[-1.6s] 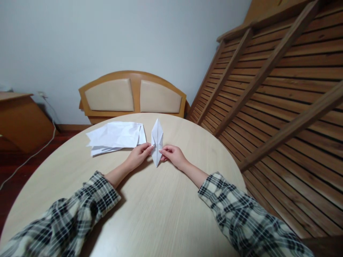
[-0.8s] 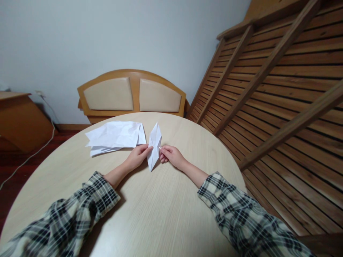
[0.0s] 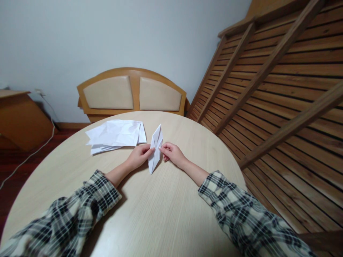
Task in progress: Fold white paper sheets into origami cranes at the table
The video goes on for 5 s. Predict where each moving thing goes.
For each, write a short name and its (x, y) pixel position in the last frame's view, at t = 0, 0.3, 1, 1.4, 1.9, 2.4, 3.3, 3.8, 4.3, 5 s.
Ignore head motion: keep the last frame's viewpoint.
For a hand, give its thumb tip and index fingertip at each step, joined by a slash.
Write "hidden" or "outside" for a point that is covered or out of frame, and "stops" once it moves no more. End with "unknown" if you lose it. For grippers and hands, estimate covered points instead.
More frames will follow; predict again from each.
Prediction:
left hand: (155, 149)/(153, 155) (156, 149)/(154, 156) (156, 150)/(155, 156) (155, 149)/(151, 157) (158, 149)/(160, 150) (157, 149)/(161, 141) (163, 157)/(163, 139) (162, 156)/(164, 139) (161, 156)/(163, 139) (156, 150)/(163, 141)

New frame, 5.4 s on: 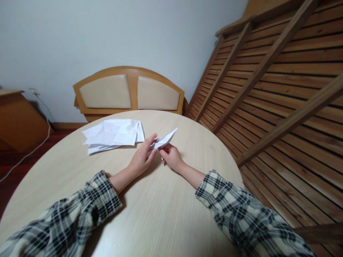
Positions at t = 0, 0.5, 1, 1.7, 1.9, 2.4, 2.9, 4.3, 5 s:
partly folded white paper crane: (159, 144) (160, 145) (158, 146) (157, 149) (156, 151) (156, 149) (157, 151) (157, 147) (155, 147)
left hand: (156, 149)/(157, 135) (155, 148)/(155, 147) (153, 144)/(153, 146) (155, 145)/(155, 150) (156, 144)/(155, 154) (156, 145)/(153, 154) (156, 146)/(154, 155) (158, 148)/(158, 158) (156, 147)/(154, 153)
right hand: (158, 150)/(156, 148) (159, 149)/(156, 145) (157, 151)/(155, 151) (156, 153)/(154, 152) (155, 154)/(153, 154) (155, 148)/(157, 154) (155, 145)/(159, 155) (157, 143)/(158, 152) (158, 146)/(163, 147)

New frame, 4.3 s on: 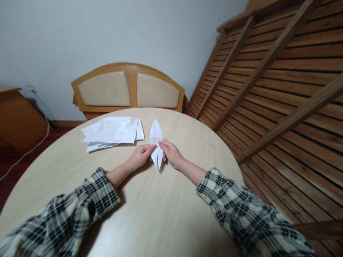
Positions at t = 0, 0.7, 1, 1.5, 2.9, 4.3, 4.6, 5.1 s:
left hand: (158, 145)/(158, 156) (156, 144)/(154, 151) (159, 150)/(157, 156) (158, 149)/(154, 155) (155, 148)/(157, 148) (152, 144)/(156, 145) (148, 143)/(155, 146) (152, 142)/(152, 149)
right hand: (157, 141)/(158, 150) (158, 143)/(163, 144) (160, 142)/(163, 140) (161, 141)/(163, 142) (161, 150)/(151, 146) (158, 152)/(149, 151) (158, 156)/(148, 153) (162, 148)/(156, 147)

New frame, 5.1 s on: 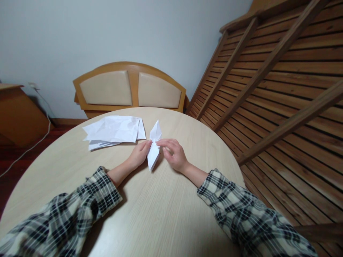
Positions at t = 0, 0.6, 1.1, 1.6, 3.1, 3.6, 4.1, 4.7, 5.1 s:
right hand: (164, 148)/(158, 147) (159, 144)/(160, 154) (157, 145)/(162, 155) (157, 146)/(161, 156) (161, 141)/(163, 152) (158, 144)/(161, 153) (161, 142)/(163, 151) (158, 144)/(162, 153) (158, 144)/(162, 149)

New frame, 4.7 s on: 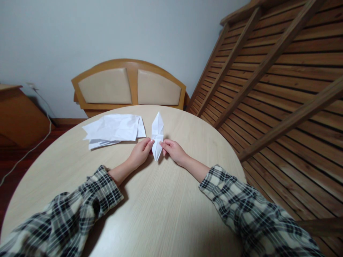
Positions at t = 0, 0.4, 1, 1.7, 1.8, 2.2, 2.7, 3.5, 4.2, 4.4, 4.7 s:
partly folded white paper crane: (157, 137) (160, 140) (155, 141) (163, 144) (164, 144) (164, 144) (162, 144) (159, 144) (155, 151) stops
left hand: (154, 141)/(151, 149) (157, 144)/(154, 141) (156, 141)/(155, 143) (159, 146)/(158, 150) (160, 147)/(160, 150) (160, 147)/(159, 151) (160, 147)/(158, 151) (158, 145)/(157, 148) (156, 144)/(156, 148) (156, 143)/(156, 147) (155, 143)/(153, 149)
right hand: (158, 142)/(163, 150) (159, 142)/(162, 147) (156, 148)/(156, 142) (160, 142)/(159, 142) (159, 145)/(157, 142) (160, 141)/(157, 144) (166, 136)/(159, 139) (158, 146)/(157, 146) (164, 148)/(151, 142) stops

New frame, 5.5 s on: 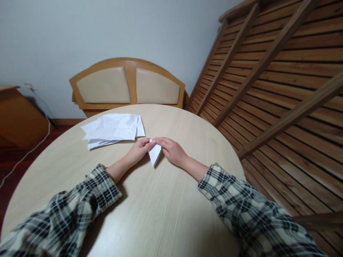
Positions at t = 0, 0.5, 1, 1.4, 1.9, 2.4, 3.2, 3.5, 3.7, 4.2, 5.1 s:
partly folded white paper crane: (155, 152) (155, 151) (155, 151) (156, 152) (155, 154) (155, 155) (157, 150) (157, 150) (156, 150) (155, 143) (155, 142)
left hand: (157, 143)/(155, 147) (157, 144)/(154, 146) (158, 145)/(154, 148) (158, 144)/(156, 149) (156, 142)/(153, 151) (157, 143)/(152, 152) (159, 144)/(155, 153) (159, 145)/(155, 154) (159, 145)/(154, 153) (154, 140)/(155, 138) (145, 131)/(155, 138)
right hand: (162, 147)/(150, 142) (162, 137)/(161, 143) (159, 137)/(160, 146) (158, 139)/(161, 147) (158, 142)/(164, 149) (157, 142)/(162, 150) (160, 139)/(163, 146) (160, 140)/(164, 147) (160, 139)/(164, 146) (164, 135)/(163, 140) (164, 137)/(165, 141)

